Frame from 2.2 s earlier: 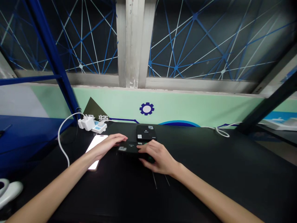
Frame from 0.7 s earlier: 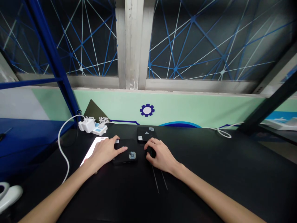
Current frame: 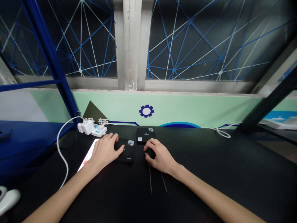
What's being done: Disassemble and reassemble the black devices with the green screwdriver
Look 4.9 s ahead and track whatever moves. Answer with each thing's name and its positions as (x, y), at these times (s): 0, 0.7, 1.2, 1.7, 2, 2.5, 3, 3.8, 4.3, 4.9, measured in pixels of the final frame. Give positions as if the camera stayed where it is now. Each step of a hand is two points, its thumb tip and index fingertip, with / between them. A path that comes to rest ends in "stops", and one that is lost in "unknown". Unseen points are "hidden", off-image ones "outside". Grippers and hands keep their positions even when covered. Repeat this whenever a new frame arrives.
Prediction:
black set-top box: (123, 150) (125, 143) (125, 138) (125, 135) stops
black set-top box: (146, 134) (146, 134) (146, 134) (146, 134) (146, 134) (146, 134) (146, 134) (147, 135) (147, 135) (143, 148)
green and black screwdriver: (150, 168) (149, 168) (152, 170) (160, 169) (164, 169) (166, 166) (166, 165) (166, 170) stops
green and black screwdriver: (162, 175) (163, 176) (164, 176) (170, 173) (177, 174) (179, 171) (181, 172) (184, 158) (190, 163) (190, 163)
left hand: (123, 144)/(118, 143) (123, 154)/(131, 146) (122, 148)/(127, 151) (126, 151)/(128, 146) (127, 151)/(128, 146) (127, 152)/(128, 146) (126, 151)/(128, 146) (126, 151)/(128, 145) (126, 151)/(128, 144) (126, 147)/(128, 144)
right hand: (147, 153)/(145, 151) (147, 154)/(145, 153) (146, 154)/(147, 152) (154, 153)/(152, 150) (159, 153)/(158, 151) (161, 150)/(160, 147) (159, 148)/(160, 144) (151, 145)/(149, 142) (150, 147)/(147, 139) (151, 155)/(147, 158)

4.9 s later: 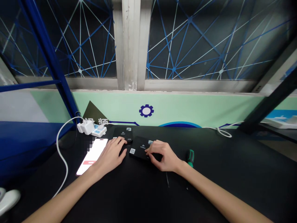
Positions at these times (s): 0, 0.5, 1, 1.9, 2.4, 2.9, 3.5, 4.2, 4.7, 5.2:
black set-top box: (142, 149) (140, 158) (140, 159) (139, 159) (139, 159) (137, 159) (136, 151) (136, 153) (136, 158) (136, 158)
green and black screwdriver: (167, 174) (167, 174) (167, 174) (167, 174) (160, 162) (157, 162) (154, 163) (154, 163) (151, 162) (155, 150)
green and black screwdriver: (190, 164) (190, 164) (189, 170) (177, 164) (166, 164) (165, 166) (163, 164) stops
left hand: (125, 148)/(128, 144) (132, 153)/(137, 145) (133, 154)/(136, 145) (131, 155)/(135, 146) (134, 160)/(134, 146) (134, 165)/(130, 148) (132, 152)/(130, 139) (129, 158)/(134, 149) (128, 173)/(135, 146) (132, 171)/(134, 145)
right hand: (150, 155)/(147, 158) (150, 166)/(147, 171) (173, 145)/(177, 149) (161, 141)/(167, 143) (154, 144)/(159, 146) (151, 144)/(156, 145) (148, 148)/(146, 136) (150, 158)/(146, 150) (152, 163)/(144, 142) (156, 151)/(154, 135)

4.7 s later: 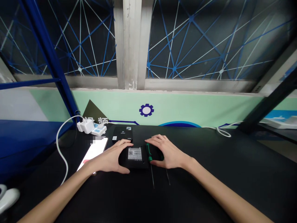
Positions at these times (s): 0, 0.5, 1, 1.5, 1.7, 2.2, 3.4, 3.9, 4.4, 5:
green and black screwdriver: (151, 161) (155, 149) (156, 138) (156, 138) (152, 138) (151, 138) (150, 138) (149, 138) (149, 140) (151, 139)
left hand: (128, 172)/(135, 145) (132, 170)/(134, 144) (134, 172)/(135, 144) (134, 169)/(135, 144) (136, 169)/(136, 144) (136, 168)/(137, 144) (136, 170)/(137, 146) (136, 170)/(137, 146) (136, 170)/(137, 146) (134, 161)/(135, 145)
right hand: (152, 162)/(145, 141) (156, 150)/(155, 134) (159, 136)/(166, 129) (157, 136)/(162, 127) (149, 139)/(149, 135) (146, 142)/(154, 144) (147, 140)/(150, 142) (146, 141)/(149, 144) (145, 142)/(151, 144) (147, 141)/(149, 145)

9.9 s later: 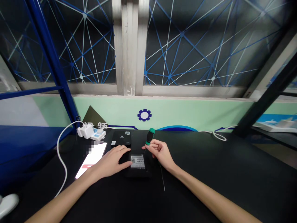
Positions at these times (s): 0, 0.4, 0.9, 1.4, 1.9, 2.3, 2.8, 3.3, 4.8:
right hand: (145, 145)/(150, 149) (145, 145)/(145, 148) (145, 145)/(145, 149) (146, 146)/(144, 149) (145, 145)/(144, 146) (145, 146)/(145, 146) (145, 146)/(150, 147) (145, 146)/(148, 149) (145, 146)/(143, 148)

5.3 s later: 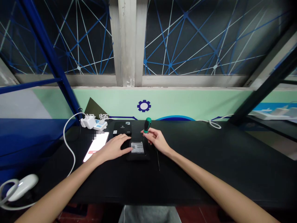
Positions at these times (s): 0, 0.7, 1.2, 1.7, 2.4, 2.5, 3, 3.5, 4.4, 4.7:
right hand: (143, 133)/(141, 134) (143, 135)/(147, 135) (143, 134)/(146, 136) (148, 131)/(146, 131) (143, 134)/(143, 135) (142, 136)/(144, 136) (143, 135)/(146, 137) (143, 134)/(142, 136) (142, 135)/(145, 136) (141, 135)/(146, 132)

